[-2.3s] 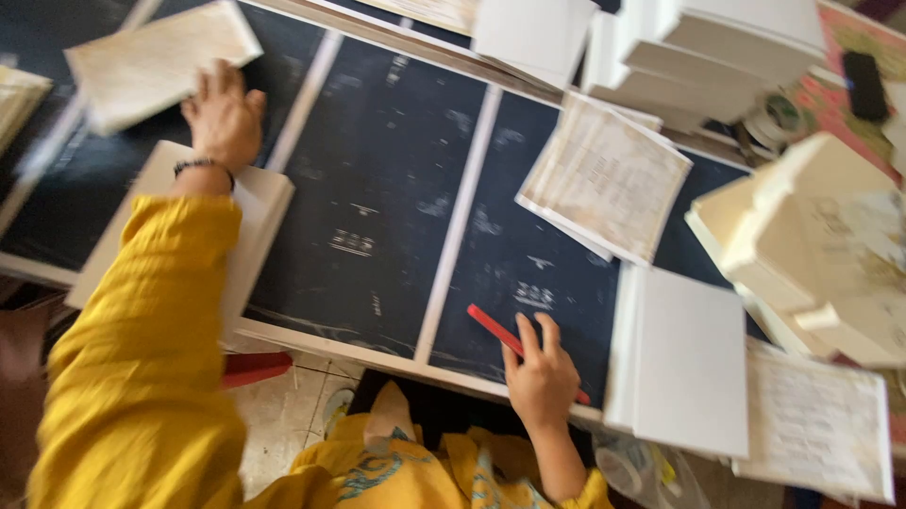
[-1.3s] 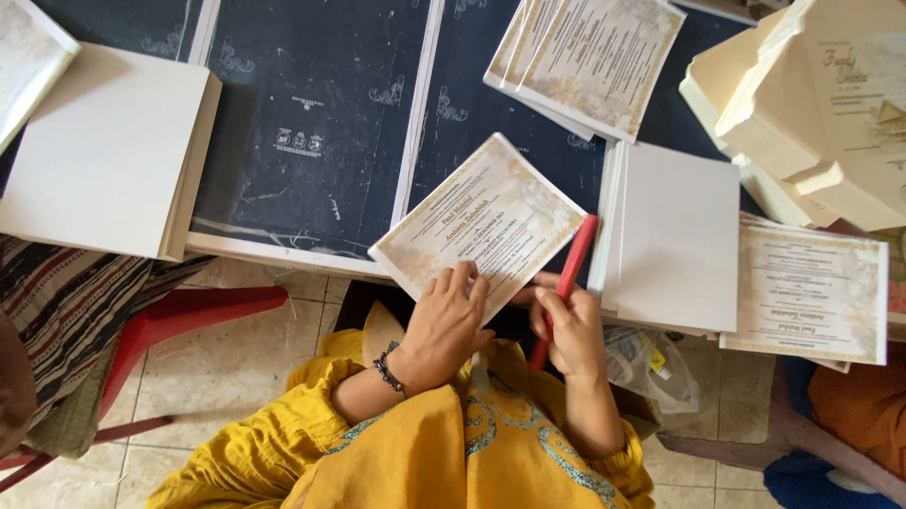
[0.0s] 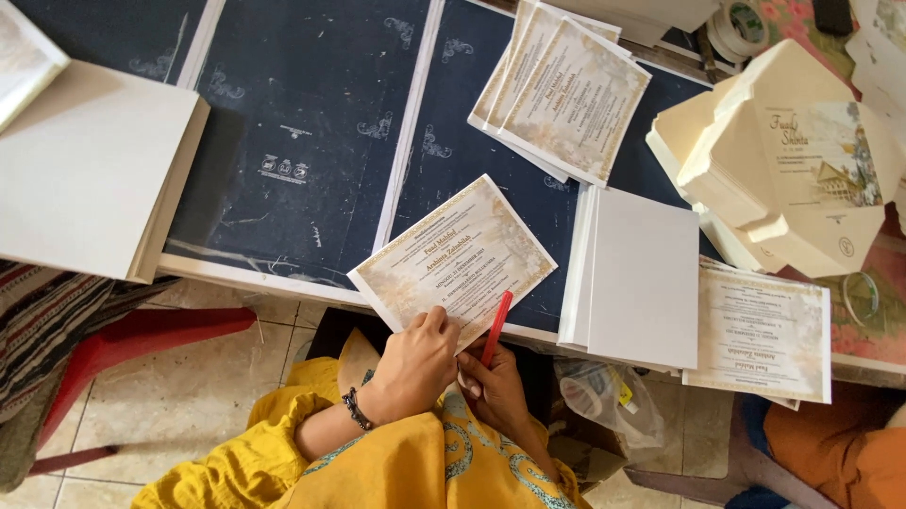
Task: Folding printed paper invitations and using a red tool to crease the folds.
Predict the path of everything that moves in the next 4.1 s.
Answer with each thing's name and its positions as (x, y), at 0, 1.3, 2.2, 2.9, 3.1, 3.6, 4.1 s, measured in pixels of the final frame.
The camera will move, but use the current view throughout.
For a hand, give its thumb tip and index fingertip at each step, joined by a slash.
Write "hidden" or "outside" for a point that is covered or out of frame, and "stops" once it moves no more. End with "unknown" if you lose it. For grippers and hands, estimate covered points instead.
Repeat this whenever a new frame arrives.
red creasing tool: (491, 344) (501, 340) (504, 323) (497, 322) (493, 320) (487, 302) (486, 318)
printed folded invitation: (453, 269) (454, 264) (410, 258) (400, 221) (398, 219) (388, 224) (395, 237)
left hand: (448, 353)/(448, 340) (462, 351)/(453, 341) (370, 266)/(379, 251) (329, 248)/(348, 234) (320, 244)/(343, 231) (286, 237)/(337, 236) (295, 240)/(347, 242)
right hand: (459, 355)/(462, 350) (466, 345)/(472, 347) (482, 324)/(477, 318) (467, 328)/(465, 310) (464, 326)/(461, 309) (469, 317)/(489, 269) (465, 314)/(460, 306)

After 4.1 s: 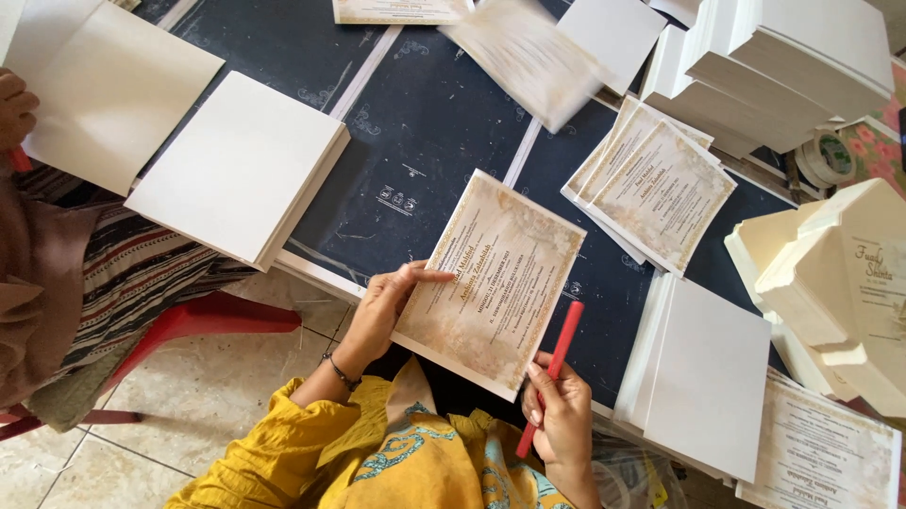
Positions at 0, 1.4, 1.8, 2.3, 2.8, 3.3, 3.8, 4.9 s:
red creasing tool: (551, 378) (597, 361) (595, 359) (777, 425) (761, 451) (615, 349) (608, 348) (589, 328)
printed folded invitation: (490, 283) (513, 305) (480, 279) (479, 278) stops
white insert board: (708, 378) (708, 378) (708, 378) (700, 375) (698, 331) (542, 300) (537, 298) (536, 295)
left hand: (410, 266)/(448, 277) (403, 264)/(418, 264) (345, 280)/(336, 282) (346, 256)/(348, 255) (472, 321)/(479, 300) (453, 336)/(460, 309) (452, 338)/(462, 311) (379, 363)/(387, 319)
right hand: (530, 369)/(527, 360) (576, 370)/(577, 355) (588, 375)/(588, 364) (729, 417)/(753, 429) (713, 416)/(755, 412) (576, 340)/(600, 328) (571, 340)/(594, 330) (562, 343)/(585, 341)

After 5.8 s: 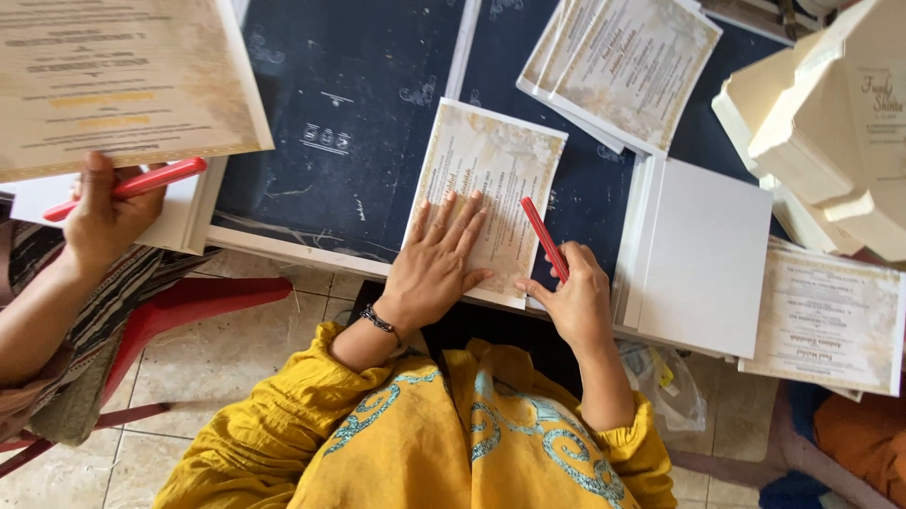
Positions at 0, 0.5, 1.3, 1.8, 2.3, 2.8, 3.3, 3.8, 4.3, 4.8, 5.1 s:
red creasing tool: (552, 252) (576, 259) (490, 134) (530, 152) (533, 182) (506, 244) (563, 249) (593, 257) (595, 253) (581, 247) (581, 248)
printed folded invitation: (484, 202) (480, 200) (475, 207) (481, 205) (478, 208) (479, 207) (477, 210) (507, 168) (622, 50) stops
left hand: (494, 278)/(485, 210) (503, 359)/(525, 295) (494, 355)/(521, 313) (496, 349)/(521, 315) (402, 224)/(401, 208) (417, 223)/(408, 201) (434, 230)/(408, 201) (457, 198)/(433, 161) (510, 26)/(498, 3) outside outside
right hand: (520, 280)/(553, 262) (579, 243)/(563, 238) (475, 136)/(467, 97) (537, 158)/(524, 129) (537, 195)/(526, 174) (504, 253)/(504, 233) (567, 237)/(562, 232) (611, 244)/(599, 239) (596, 238)/(593, 232) (578, 231)/(579, 217) (577, 235)/(577, 219)

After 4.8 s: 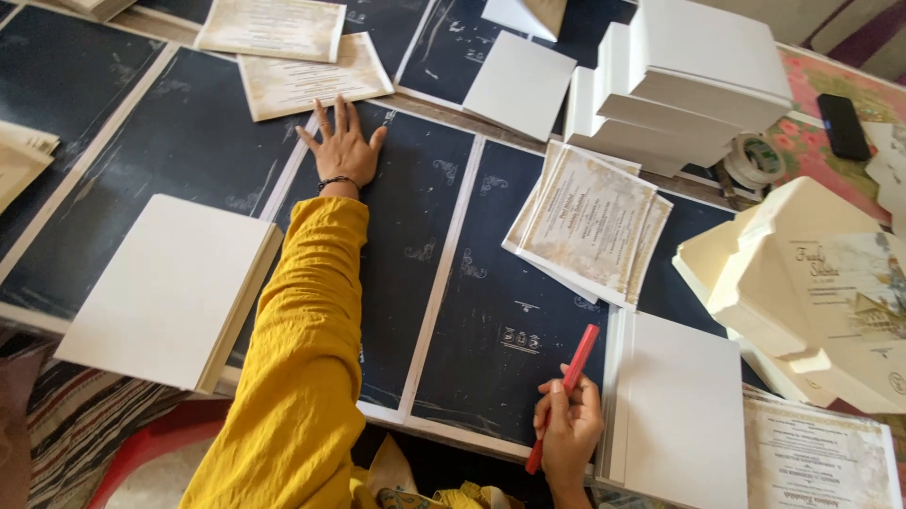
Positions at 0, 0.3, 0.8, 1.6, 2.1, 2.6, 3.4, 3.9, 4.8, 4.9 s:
red creasing tool: (562, 397) (562, 399) (558, 398) (545, 429) (536, 439) (553, 436) (775, 451) (784, 456) (607, 427) (590, 420)
printed folded invitation: (314, 79) (314, 84) (321, 88) (457, 372) (456, 372) (472, 379) (439, 355) stops
white insert board: (684, 413) (684, 413) (684, 413) (684, 413) (684, 413) (684, 413) (683, 408) (689, 403) (521, 377) (510, 368)
left hand: (386, 126)/(348, 99) (383, 129)/(352, 112) (383, 124)/(346, 99) (456, 407)/(458, 396) (513, 433)/(491, 423) (450, 401)/(448, 390) (298, 363)/(298, 363) (379, 373)/(376, 362) (435, 423)/(443, 397) (428, 427)/(434, 394)
right hand: (558, 382)/(559, 367) (557, 387)/(558, 370) (547, 383)/(553, 375) (531, 409)/(517, 398) (511, 417)/(509, 417) (529, 439)/(533, 427) (715, 440)/(776, 466) (726, 448)/(760, 467) (560, 426)/(585, 412) (545, 418)/(571, 406)

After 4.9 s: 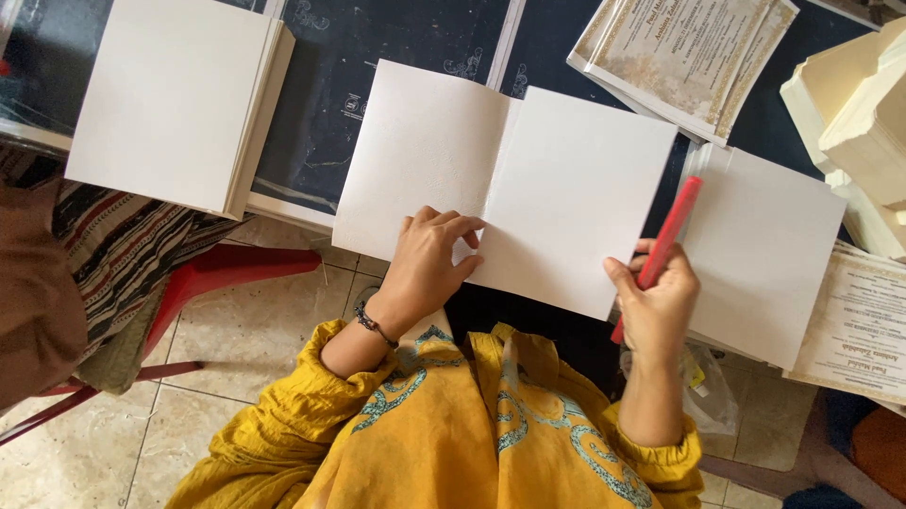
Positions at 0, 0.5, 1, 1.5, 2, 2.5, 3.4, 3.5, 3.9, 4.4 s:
red creasing tool: (657, 260) (640, 252) (632, 232) (626, 234) (602, 219) (604, 247) (543, 104) (505, 154) (595, 121) (602, 155)
printed folded invitation: (484, 184) (485, 185) (485, 181) (483, 184) (510, 189) (535, 188) stops
left hand: (476, 261)/(483, 229) (466, 263)/(472, 239) (469, 263)/(481, 236) (458, 324)/(476, 302) (455, 232)/(469, 211) (538, 268)/(537, 197) (531, 329)/(569, 299) (534, 332)/(569, 303) (535, 333)/(563, 314) (529, 355)/(549, 329)
right hand: (604, 258)/(635, 247) (599, 250)/(628, 241) (589, 252)/(618, 241) (588, 255)/(616, 247) (582, 236)/(591, 244) (562, 276)/(603, 261) (538, 115)/(538, 72) (512, 165)/(484, 137) (600, 134)/(598, 96) (610, 171)/(607, 135)

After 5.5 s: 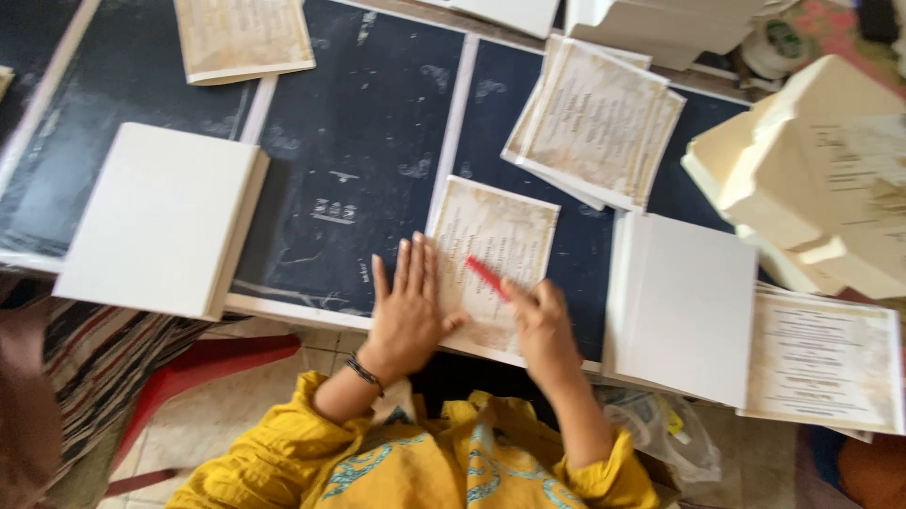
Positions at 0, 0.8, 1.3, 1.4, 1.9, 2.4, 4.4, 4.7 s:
red creasing tool: (507, 291) (563, 309) (677, 244) (672, 219) (574, 195) (533, 281) (422, 279) (503, 243)
printed folded invitation: (490, 269) (479, 273) (586, 183) (606, 124) stops
left hand: (473, 322)/(432, 250) (450, 277)/(420, 242) (423, 265)/(442, 253) (422, 266)/(441, 257) (429, 267)/(446, 266) (447, 293)/(446, 278) outside outside
right hand: (520, 312)/(503, 286) (525, 328)/(544, 294) (639, 233)/(641, 230) (625, 219)/(661, 217) (552, 210)/(573, 191) (506, 274)/(524, 253) (386, 283)/(408, 246) (474, 260)/(477, 247)

